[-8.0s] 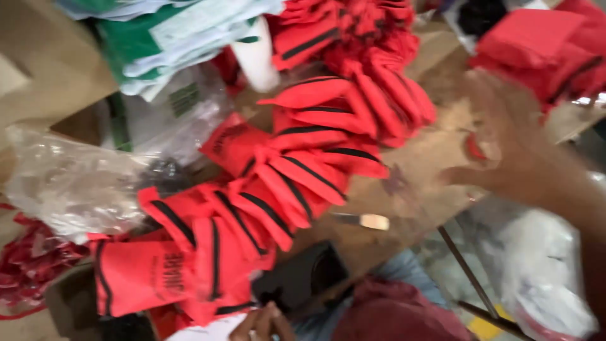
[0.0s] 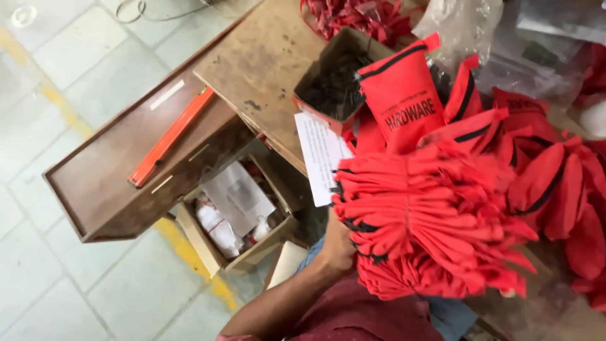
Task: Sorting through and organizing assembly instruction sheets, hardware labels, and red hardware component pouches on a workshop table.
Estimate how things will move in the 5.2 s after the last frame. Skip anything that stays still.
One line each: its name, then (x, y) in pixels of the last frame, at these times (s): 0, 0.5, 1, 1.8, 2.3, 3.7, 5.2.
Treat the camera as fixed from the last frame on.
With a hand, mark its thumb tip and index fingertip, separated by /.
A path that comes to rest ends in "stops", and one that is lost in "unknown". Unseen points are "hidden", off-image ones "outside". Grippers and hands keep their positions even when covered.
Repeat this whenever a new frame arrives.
tied bundle of empty red pouches: (426, 223) outside outside outside stops
black smartphone: hidden (370, 214) (370, 214) (370, 214) (370, 214) (370, 214) outside
row of filled red hardware pouches: (521, 166) (521, 166) (521, 166) (521, 166) (521, 166) (461, 172) (473, 164)
left hand: (369, 219)/(378, 199) (295, 9)/(301, 0) outside (308, 46)/(301, 26) (345, 90)/(336, 51) (556, 225)/(568, 186) (531, 203)/(556, 173)

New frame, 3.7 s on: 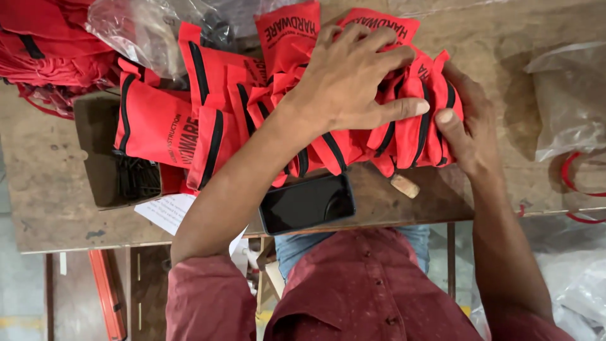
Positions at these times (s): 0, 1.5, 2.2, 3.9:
black smartphone: (307, 203) outside (602, 123) hidden
row of filled red hardware pouches: (317, 118) (313, 99) (304, 107) (304, 106)
left hand: (420, 116)/(404, 57) (387, 108)/(385, 52) (389, 111)/(388, 57) (395, 99)/(392, 43)
right hand: (443, 115)/(452, 68) outside outside outside

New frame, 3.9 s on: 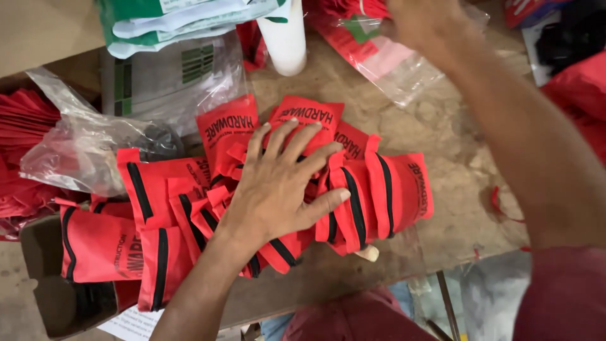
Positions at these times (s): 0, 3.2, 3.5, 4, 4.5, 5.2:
row of filled red hardware pouches: (270, 199) (216, 236) (264, 233) (253, 230) (238, 229) (243, 220)
clear packet of green and white sheets: (172, 81) (206, 103) (205, 98) (197, 91) (178, 87) (205, 91)
clear packet of red and green labels: (388, 55) (241, 86) stops
left hand: (345, 196)/(334, 145) (254, 159)/(226, 115) (276, 189)/(267, 149) (257, 205)/(265, 156) (250, 173)/(223, 144) (251, 176)/(201, 170)
right hand: (381, 27)/(399, 11) (250, 100)/(239, 71) (249, 89)/(223, 58) (236, 134)/(192, 96) (218, 72)/(223, 63) (236, 123)/(196, 91)

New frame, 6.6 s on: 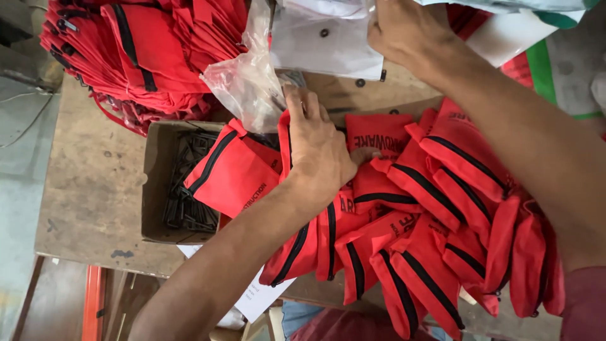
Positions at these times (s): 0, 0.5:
left hand: (375, 153)/(318, 125) (339, 120)/(325, 87)

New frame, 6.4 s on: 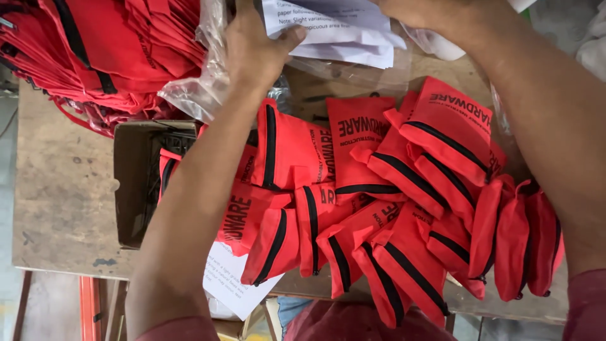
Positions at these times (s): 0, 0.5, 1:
left hand: (300, 33)/outside (306, 11)/outside (280, 49)/outside

